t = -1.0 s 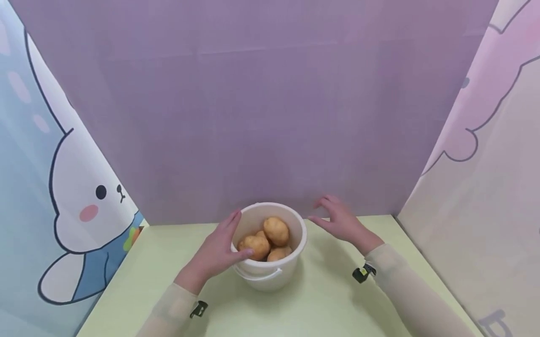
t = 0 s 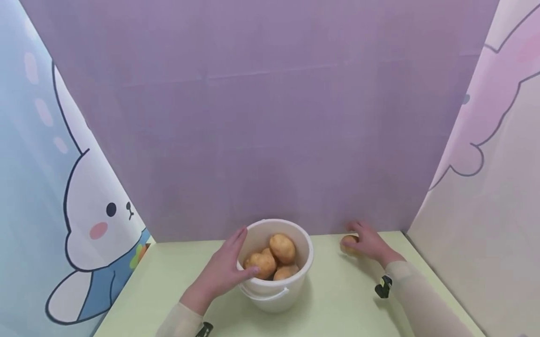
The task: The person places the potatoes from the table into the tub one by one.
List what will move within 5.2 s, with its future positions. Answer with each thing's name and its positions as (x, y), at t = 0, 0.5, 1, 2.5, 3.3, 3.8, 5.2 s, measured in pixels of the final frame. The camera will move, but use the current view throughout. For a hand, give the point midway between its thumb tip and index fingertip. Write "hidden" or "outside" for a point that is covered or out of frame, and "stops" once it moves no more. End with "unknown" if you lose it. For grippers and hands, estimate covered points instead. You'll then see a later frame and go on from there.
light brown potato: (349, 244) (351, 243) (350, 244) (349, 239) (339, 230) (332, 227) (299, 229)
right hand: (344, 237) (345, 243) (344, 242) (342, 238) (331, 232) (323, 229) (289, 233)

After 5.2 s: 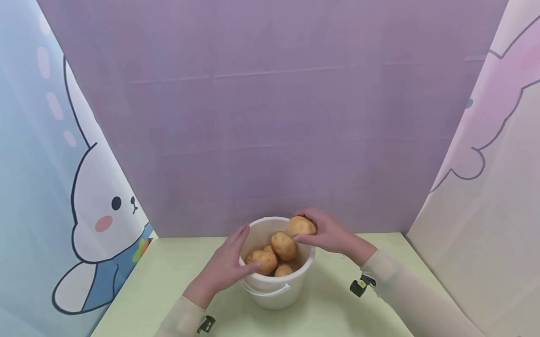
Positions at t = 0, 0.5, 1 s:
light brown potato: (301, 227) (290, 236) hidden
right hand: (291, 231) (281, 238) unknown

